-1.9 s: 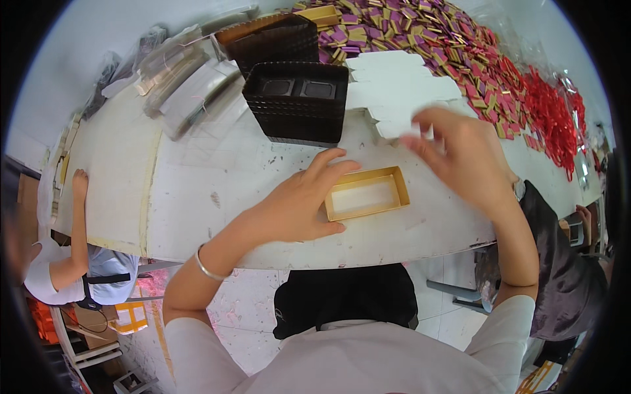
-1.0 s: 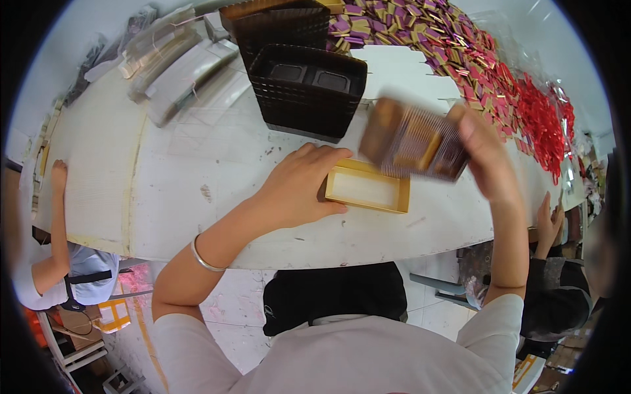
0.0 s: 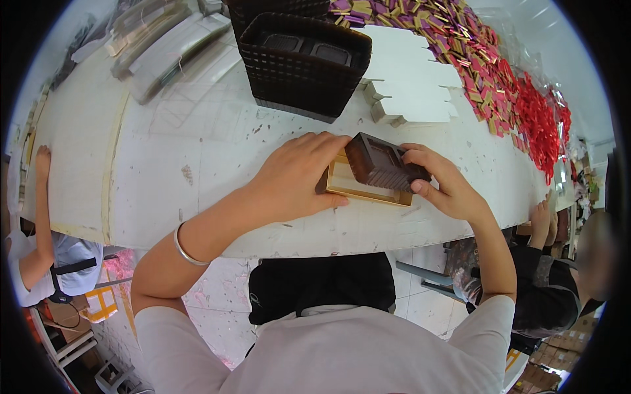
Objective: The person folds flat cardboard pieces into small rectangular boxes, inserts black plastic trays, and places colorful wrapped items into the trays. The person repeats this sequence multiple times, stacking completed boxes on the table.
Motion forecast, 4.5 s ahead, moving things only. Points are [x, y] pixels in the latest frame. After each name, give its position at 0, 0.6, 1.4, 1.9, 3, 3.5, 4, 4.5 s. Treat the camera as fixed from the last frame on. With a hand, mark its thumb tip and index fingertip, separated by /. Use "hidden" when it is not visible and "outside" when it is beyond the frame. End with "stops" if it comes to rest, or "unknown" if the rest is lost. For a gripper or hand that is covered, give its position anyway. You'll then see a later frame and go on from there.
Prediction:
gold cardboard box: [365, 184] [366, 180] [371, 172] [369, 174] [376, 176] [382, 180] [379, 180] [388, 181]
dark plastic tray: [387, 164] [368, 173] [364, 172] [364, 177] [375, 176] [379, 180] [377, 180] [388, 179]
pink and gold wrapped chocolate: hidden hidden hidden hidden hidden hidden [482, 117] [415, 178]
left hand: [340, 202]/[347, 138] [334, 198]/[353, 137] [330, 201]/[342, 143] [321, 214]/[333, 155] [334, 212]/[349, 153] [331, 213]/[342, 154] [324, 211]/[342, 152] [335, 212]/[349, 153]
right hand: [408, 188]/[403, 158] [387, 207]/[384, 169] [384, 242]/[384, 179] [443, 58]/[444, 50] [359, 185]/[362, 172] [484, 110]/[488, 105] [485, 114]/[483, 112] [431, 169]/[423, 156]

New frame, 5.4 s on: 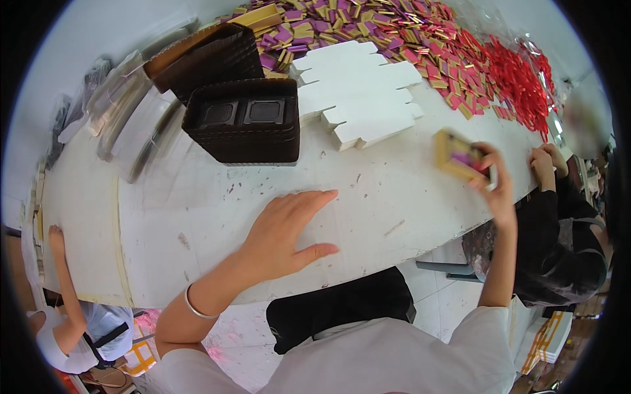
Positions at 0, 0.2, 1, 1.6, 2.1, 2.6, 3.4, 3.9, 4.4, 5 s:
gold cardboard box: [463, 160] [473, 146] [477, 156] stops
dark plastic tray: [469, 159] [478, 144] [482, 154] stops
purple and gold wrapped chocolate: [460, 155] [471, 141] stops
pink and gold wrapped chocolate: [479, 165] [489, 150] [489, 153] stops
gold and white folding cardboard box: [357, 91] [357, 91] [366, 90] [353, 222] [357, 230] [366, 226] [344, 249] [338, 243] [341, 255] [357, 243]
left hand: [333, 254]/[336, 195] [332, 242]/[335, 206] [321, 232]/[322, 211] [348, 266]/[353, 252] [351, 282]/[351, 269] [367, 293]/[354, 260] [320, 225]/[334, 208] [323, 231]/[335, 225] [316, 253]/[326, 244] [338, 306]/[340, 282]
right hand: [468, 182]/[479, 167] [477, 152]/[485, 135] [411, 89]/[407, 82] [373, 248]/[380, 235] [377, 279]/[374, 262] [379, 259]/[374, 255] [371, 268]/[366, 259] [364, 254]/[357, 252] [348, 306]/[355, 284] [368, 287]/[379, 273]

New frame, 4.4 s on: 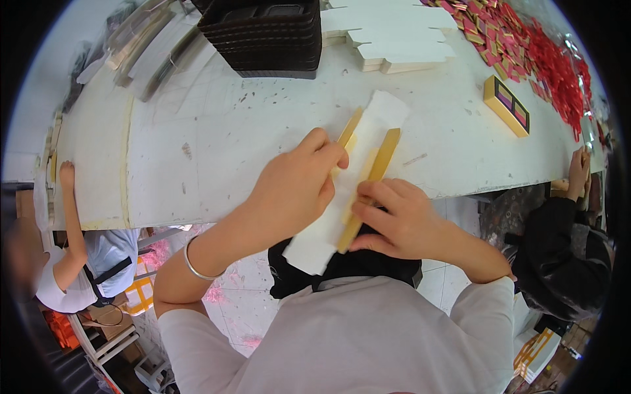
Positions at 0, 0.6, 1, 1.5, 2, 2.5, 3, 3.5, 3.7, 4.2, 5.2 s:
gold and white folding cardboard box: [351, 182] [370, 172] [370, 161] [367, 162] [366, 159] [366, 159] [344, 153] [346, 156] [341, 152] [347, 148] [347, 144]
left hand: [325, 177]/[336, 166] [341, 242]/[346, 213] [375, 219]/[364, 210] [366, 227]/[380, 192] [371, 209]/[372, 191] [352, 220]/[354, 212] [347, 212]/[346, 187] [333, 212]/[332, 194] [345, 213]/[338, 200] [354, 200]/[357, 198] [349, 200]/[348, 186]
right hand: [352, 243]/[363, 217] [377, 226]/[392, 210] [384, 220]/[386, 207] [386, 218]/[388, 209] [385, 215]/[383, 193] [392, 213]/[387, 198] [401, 202]/[384, 176] [386, 209]/[383, 189] [371, 199]/[385, 188] [387, 207]/[370, 188] [366, 206]/[366, 196]

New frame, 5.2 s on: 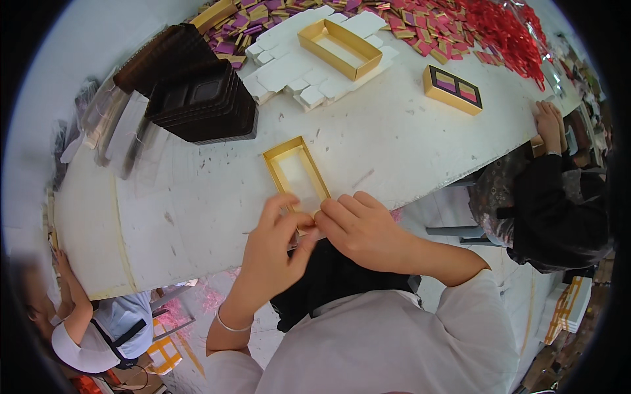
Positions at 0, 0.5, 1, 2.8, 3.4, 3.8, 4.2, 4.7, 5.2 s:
gold and white folding cardboard box: [299, 182] [295, 183] [306, 183] [318, 166] [320, 162] [323, 172] [317, 178] [312, 177] [312, 175]
dark plastic tray: [190, 93] [190, 93] [190, 93] [360, 160] [324, 175] [329, 162] [312, 173] stops
left hand: [312, 232]/[307, 219] [311, 232]/[306, 225] [308, 237]/[296, 222] [302, 199]/[291, 147] [302, 201]/[297, 146] [303, 203]/[295, 138] [297, 206]/[298, 146] [294, 207]/[294, 146] [292, 206]/[291, 148]
right hand: [332, 232]/[329, 224] [333, 229]/[327, 222] [327, 235]/[311, 227] [367, 129]/[382, 129] [368, 209]/[336, 152] [374, 192]/[344, 152] [362, 198]/[335, 170] [375, 188]/[354, 178] [365, 191]/[352, 175]

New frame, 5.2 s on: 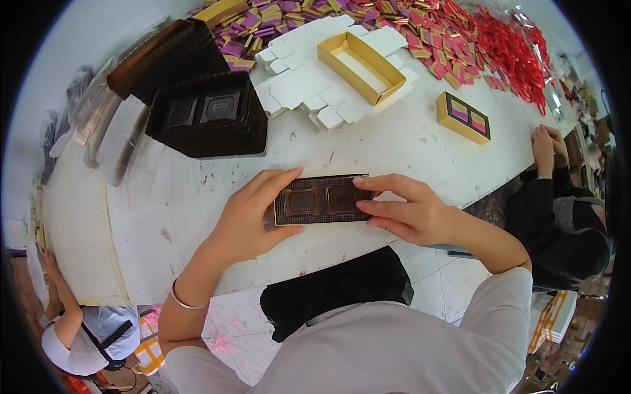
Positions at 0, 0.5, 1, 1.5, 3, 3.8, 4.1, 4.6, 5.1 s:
gold and white folding cardboard box: [321, 201] [316, 213] [318, 214] [332, 197] [361, 183] [361, 185] [360, 184] [452, 130] [456, 121]
dark plastic tray: [322, 199] [319, 211] [319, 211] [333, 193] [362, 179] [363, 180] [362, 179] [458, 129] [460, 117]
purple and gold wrapped chocolate: hidden hidden hidden [346, 18] [341, 186] [342, 187] [342, 184] [446, 128] [450, 110]
pink and gold wrapped chocolate: hidden hidden hidden hidden [440, 53] [382, 178] [379, 174] [469, 132] [472, 126]
gold cardboard box: [361, 67] [361, 67] [361, 67] [361, 67] [361, 67] [361, 67] [361, 67] [361, 67] [347, 69]
left hand: [298, 230]/[302, 172] [291, 244]/[292, 195] [300, 245]/[304, 199] [317, 230]/[321, 183] [338, 215]/[333, 158] [336, 215]/[335, 158] [336, 214]/[336, 159] [347, 214]/[346, 164] [342, 206]/[340, 173]
right hand: [375, 221]/[364, 206] [356, 200]/[358, 196] [363, 182]/[363, 154] [342, 25]/[347, 19] [435, 61]/[435, 59] [395, 196]/[382, 176] [378, 190]/[377, 169] [455, 153]/[461, 132] [384, 111]/[385, 99]

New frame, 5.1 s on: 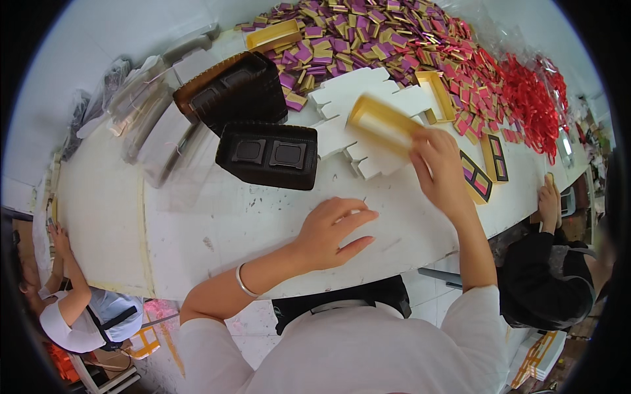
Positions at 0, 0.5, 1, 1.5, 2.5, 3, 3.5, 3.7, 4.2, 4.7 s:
gold cardboard box: [385, 126] [364, 237] [358, 235] [369, 236] [373, 238] [364, 237] [365, 231] [363, 232] [375, 228] [394, 217]
dark plastic tray: [268, 152] [268, 152] [263, 124] [375, 234] [367, 239] [356, 238] [361, 235] [357, 235] [361, 229] [380, 222]
left hand: [365, 241]/[369, 216] [350, 260]/[353, 215] [345, 252]/[344, 208] [345, 256]/[348, 209] [327, 258]/[341, 214] [325, 256]/[344, 213] [335, 257]/[348, 214] [340, 259]/[348, 211] [343, 253]/[345, 208] [363, 247]/[361, 196]
right hand: [409, 166]/[412, 157] [360, 219]/[360, 187] [322, 160]/[331, 148] [408, 217]/[411, 208] [406, 251]/[398, 242] [397, 255]/[401, 251] [375, 287]/[371, 252] [370, 280]/[370, 235] [458, 134]/[460, 119] [459, 97]/[460, 96]

